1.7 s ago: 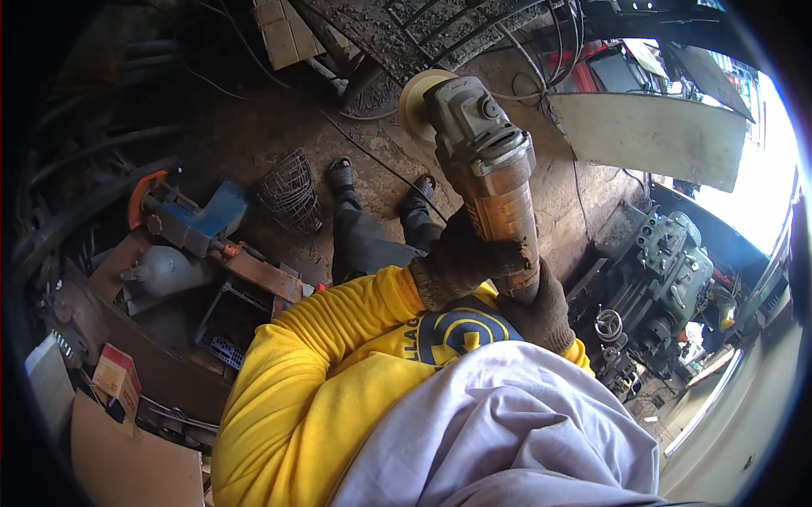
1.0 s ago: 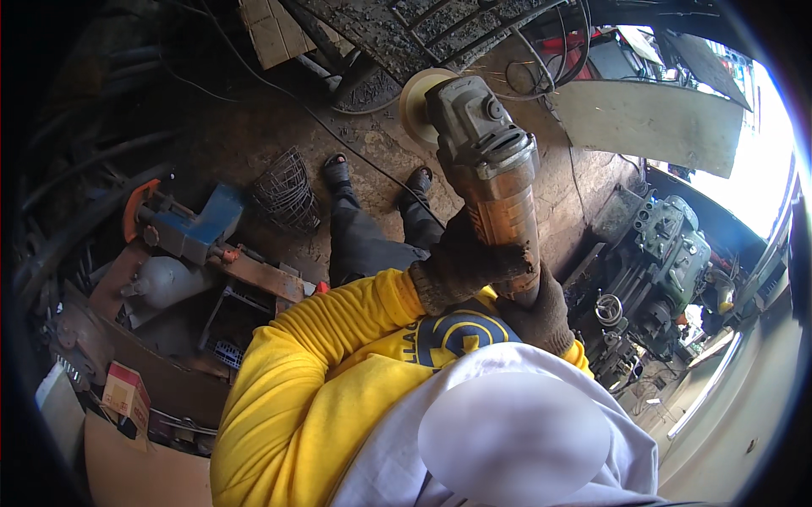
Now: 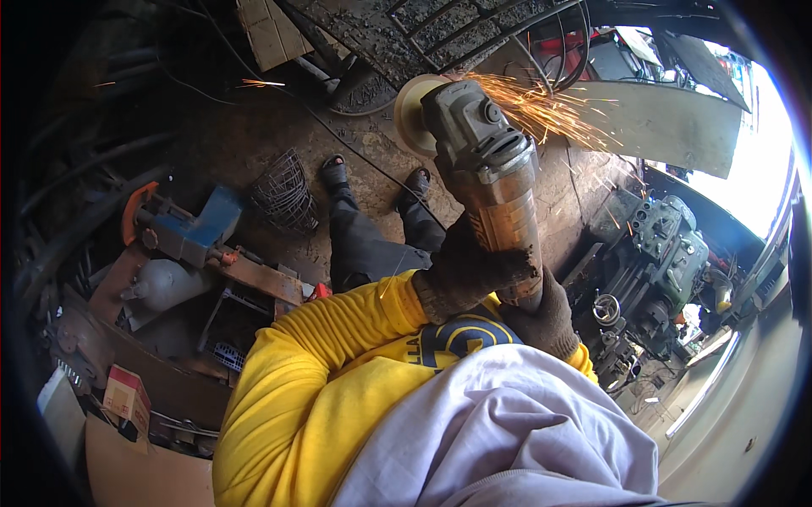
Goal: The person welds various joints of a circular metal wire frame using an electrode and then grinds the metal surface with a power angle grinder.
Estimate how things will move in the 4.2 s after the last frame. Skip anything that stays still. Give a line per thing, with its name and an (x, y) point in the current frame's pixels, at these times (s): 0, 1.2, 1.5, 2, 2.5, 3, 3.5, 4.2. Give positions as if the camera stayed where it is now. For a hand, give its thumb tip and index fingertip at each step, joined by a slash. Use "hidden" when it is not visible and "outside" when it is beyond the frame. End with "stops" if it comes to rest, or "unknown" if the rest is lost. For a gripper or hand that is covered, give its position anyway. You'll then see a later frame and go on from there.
orange angle grinder: (492, 176) (511, 170) (512, 169) (513, 170) (525, 193) (552, 204) (580, 221) (693, 174)
left hand: (530, 263)/(518, 209) (547, 255)/(533, 211) (544, 253)/(531, 209) (545, 253)/(533, 210) (551, 270)/(539, 223) (561, 278)/(550, 231) (576, 272)/(558, 225) (645, 192)/(629, 143)
right hand: (500, 308)/(515, 258) (513, 301)/(529, 257) (511, 299)/(529, 252) (511, 299)/(530, 255) (514, 310)/(532, 264) (514, 305)/(529, 263) (539, 295)/(546, 252) (614, 215)/(595, 184)

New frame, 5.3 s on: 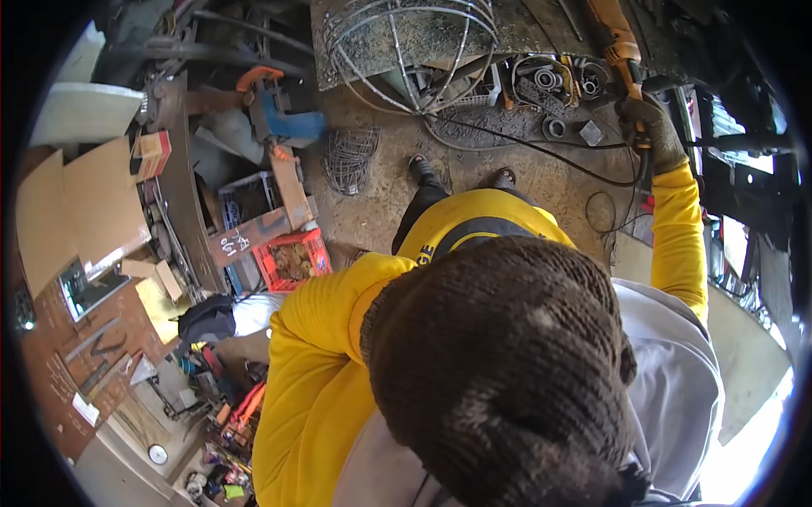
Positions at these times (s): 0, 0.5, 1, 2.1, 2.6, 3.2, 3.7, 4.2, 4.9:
orange angle grinder: (609, 19) (605, 13) outside (624, 43) stops
thin metal rod: (539, 25) (539, 25) (539, 25) (524, 32) (527, 54) (497, 47) (496, 52) (484, 53) (472, 54)
left hand: (565, 468)/(633, 458) (611, 435)/(668, 415) (617, 387)/(664, 360) (389, 180)/(390, 157) (393, 180)/(395, 160) (419, 192)/(422, 173) (425, 182)/(429, 164) (438, 173)/(442, 154) (447, 173)/(447, 154)
right hand: (626, 98)/(621, 96) (609, 78)/(608, 79) (609, 79)/(599, 76) (565, 79)/(571, 76) (550, 99)/(550, 89) (519, 87)/(518, 81) (506, 93)/(502, 89) (484, 99)/(489, 85) (476, 101)/(483, 81)

